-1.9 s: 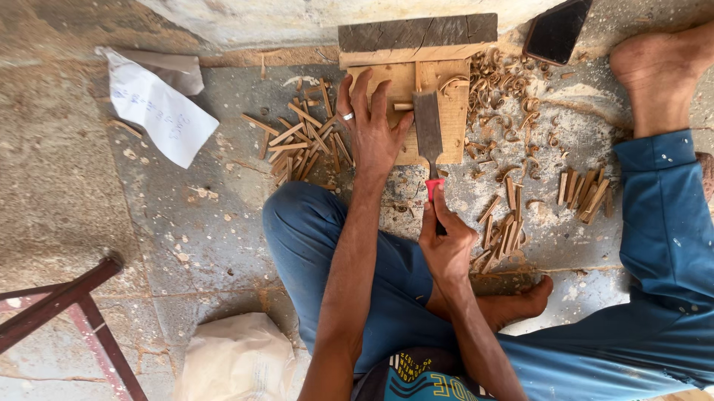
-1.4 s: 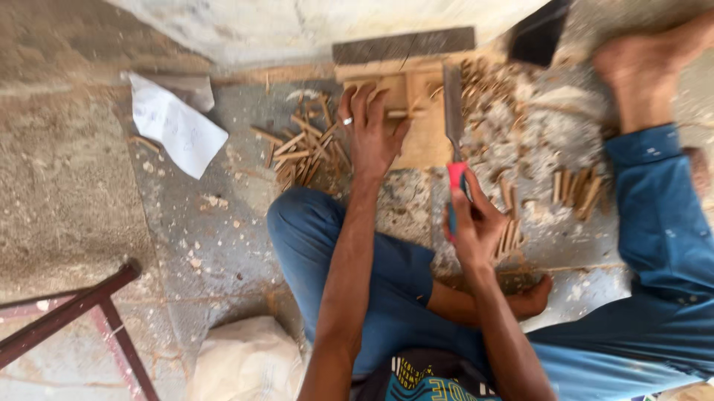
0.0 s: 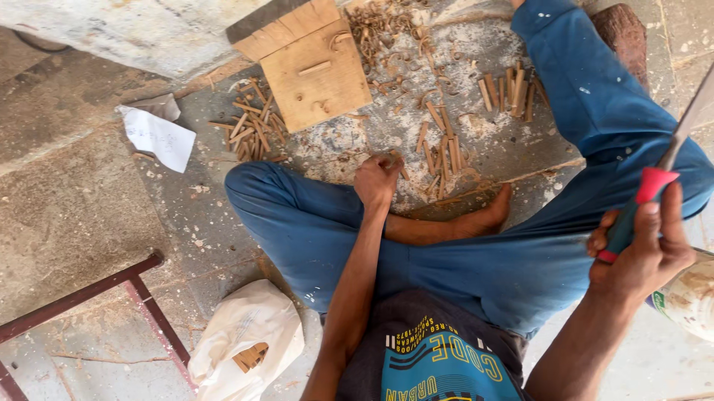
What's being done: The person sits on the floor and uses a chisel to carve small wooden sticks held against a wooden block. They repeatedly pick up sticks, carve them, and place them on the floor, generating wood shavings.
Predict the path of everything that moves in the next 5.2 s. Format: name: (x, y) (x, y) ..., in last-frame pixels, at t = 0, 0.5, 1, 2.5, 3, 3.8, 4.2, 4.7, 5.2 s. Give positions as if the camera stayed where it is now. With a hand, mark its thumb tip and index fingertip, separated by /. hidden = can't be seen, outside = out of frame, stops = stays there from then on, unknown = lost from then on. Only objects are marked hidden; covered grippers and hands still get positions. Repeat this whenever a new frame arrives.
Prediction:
chisel with red and teal handle: (667, 162) (660, 185) (653, 183) (648, 172) (644, 172) (470, 131) (358, 113) (345, 98) (406, 102)
small wooden stick: hidden hidden (439, 123) (431, 115) (305, 48) (317, 46) stops
left hand: (399, 160)/(391, 160) (421, 145)/(420, 141) (439, 121)/(436, 121) (430, 124)/(427, 118) (309, 59)/(306, 55) (330, 80)/(289, 59) (335, 79)/(285, 55) (329, 78)/(279, 55) (339, 78)/(315, 53)
right hand: (652, 204)/(665, 180) (656, 227)/(665, 204) (649, 222)/(657, 198) (641, 215)/(651, 191) (639, 220)/(624, 211) (470, 168)/(481, 146) (367, 144)/(374, 125) (350, 128)/(356, 111) (412, 137)/(421, 118)

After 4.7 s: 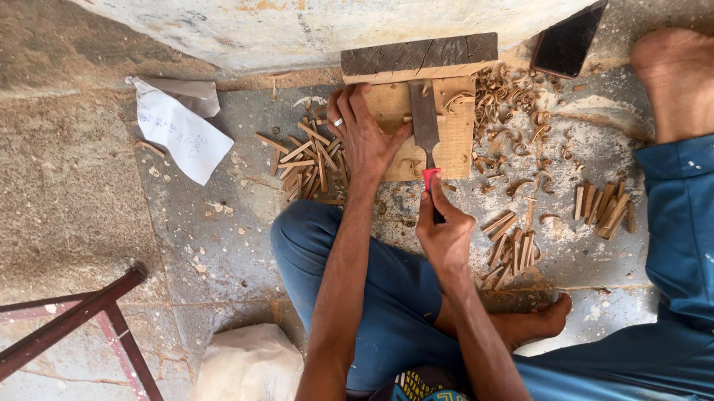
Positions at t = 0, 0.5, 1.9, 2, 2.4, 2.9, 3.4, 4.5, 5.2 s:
chisel with red and teal handle: (430, 163) (514, 205) (484, 218) (465, 205) (446, 200) (457, 174) (520, 244) outside outside
small wooden stick: hidden hidden hidden hidden hidden hidden hidden (495, 228) (510, 228)
left hand: (411, 128)/(365, 87) (425, 134)/(413, 102) (423, 127)/(396, 106) (425, 126)/(390, 103) (421, 128)/(378, 95) (422, 127)/(377, 92) (424, 100)/(412, 110) (489, 237)/(487, 230) (503, 241)/(500, 242)
right hand: (428, 199)/(437, 180) (513, 249)/(522, 224) (485, 257)/(493, 235) (468, 244)/(479, 224) (444, 235)/(454, 215) (452, 211)/(466, 188) (515, 283)/(526, 258) outside (704, 386)/outside

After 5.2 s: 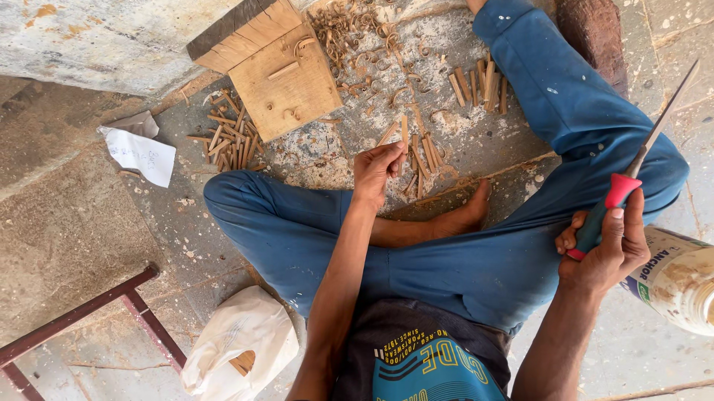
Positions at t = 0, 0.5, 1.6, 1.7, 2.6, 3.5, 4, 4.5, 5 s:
chisel with red and teal handle: (633, 168) (629, 168) (629, 166) (630, 165) (635, 160) (617, 144) (624, 143) stops
small wooden stick: (404, 133) (414, 151) hidden hidden hidden hidden hidden hidden hidden
small wooden stick: hidden hidden (419, 160) (416, 159) (363, 125) (285, 57) (287, 54) (286, 52) hidden
left hand: (401, 146)/(404, 150) (410, 155)/(406, 158) (418, 169)/(415, 159) (414, 165)/(412, 156) (363, 137)/(357, 128) (297, 86)/(279, 66) (298, 78)/(284, 69) (299, 71)/(288, 68) (346, 112)/(342, 107)
right hand: (619, 209)/(633, 185) (614, 208)/(631, 183) (612, 205)/(628, 184) (612, 206)/(631, 180) (616, 206)/(639, 184) (606, 193)/(631, 165) (607, 188)/(623, 168) (607, 188)/(627, 166) (608, 190)/(633, 164)

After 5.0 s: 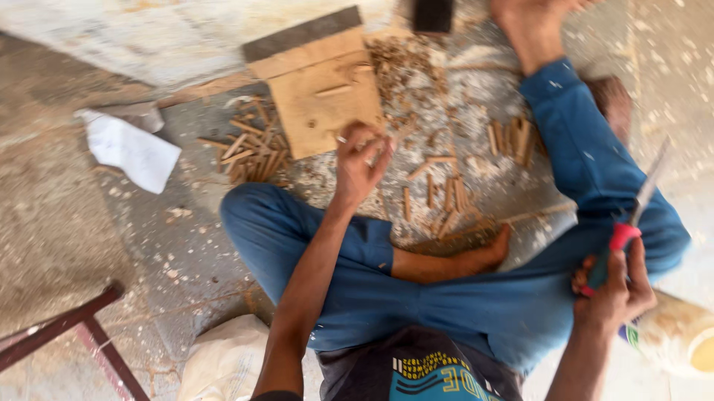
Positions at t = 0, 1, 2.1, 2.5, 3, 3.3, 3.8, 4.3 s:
chisel with red and teal handle: (634, 217) (634, 230) (631, 223) (606, 206) (392, 164) (376, 162) (359, 136) (389, 135)
small wooden stick: hidden (469, 201) (324, 73) stops
left hand: (389, 147)/(386, 142) (457, 206)/(454, 200) (312, 91)/(309, 76) (328, 101)/(323, 85) (343, 103)/(313, 82) (345, 107)/(310, 73) (336, 106)/(304, 75) (337, 101)/(321, 82)
right hand: (618, 252)/(635, 232) (620, 264)/(634, 243) (626, 263)/(625, 244) (591, 241)/(601, 222) (396, 201)/(405, 176) (382, 196)/(388, 177) (363, 169)/(367, 148) (394, 171)/(404, 147)

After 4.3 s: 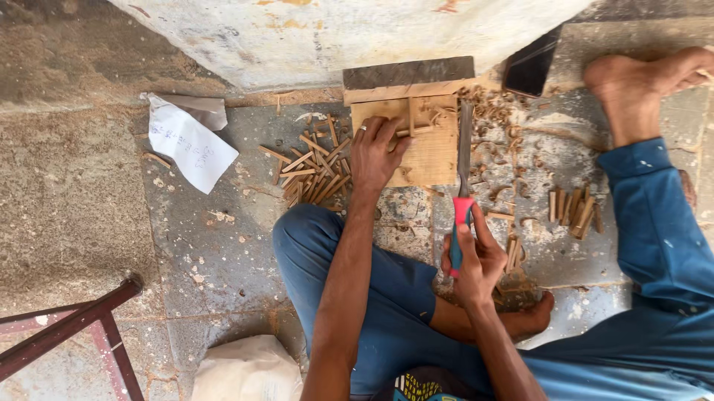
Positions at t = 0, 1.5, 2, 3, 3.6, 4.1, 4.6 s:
chisel with red and teal handle: (463, 189) (433, 201) (461, 178) (465, 209) (442, 206) (433, 176) (475, 188)
left hand: (409, 139)/(399, 119) (417, 139)/(362, 106) (419, 144)/(373, 109) (421, 138)/(406, 132) (413, 142)/(389, 116) (417, 143)/(383, 112) (418, 140)/(414, 131)
right hand: (464, 228)/(473, 203) (430, 231)/(438, 212) (458, 214)/(467, 194) (465, 245)/(473, 225) (444, 239)/(454, 220) (434, 208)/(440, 190) (475, 225)/(482, 201)

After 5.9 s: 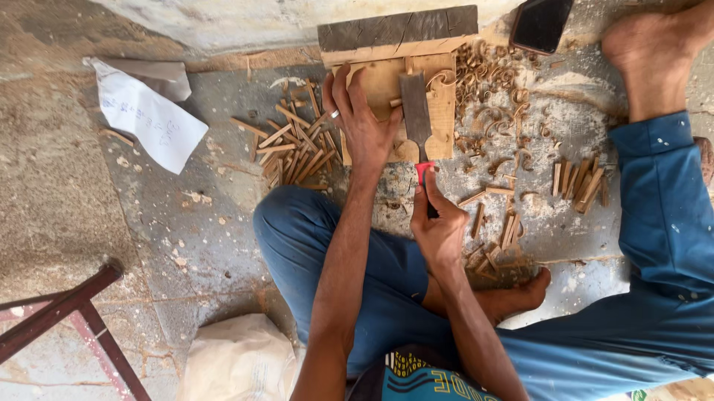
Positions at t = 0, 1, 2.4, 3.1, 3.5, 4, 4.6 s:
chisel with red and teal handle: (423, 156) (471, 197) (422, 139) (497, 232) (527, 227) (688, 313) (661, 298)
small wooden stick: (408, 69) (402, 70) hidden (408, 61) (382, 108) hidden hidden
left hand: (407, 100)/(360, 69) (405, 94)/(397, 90) (402, 109)/(368, 68) (407, 66)/(403, 68) (375, 116)/(376, 127) (336, 168)/(328, 160) (459, 220)/(457, 215)
right hand: (421, 193)/(431, 173) (470, 233)/(478, 210) (422, 179)/(432, 158) (494, 268)/(504, 246) (526, 264)/(535, 239) (664, 345)/(684, 325) (643, 330)/(653, 311)

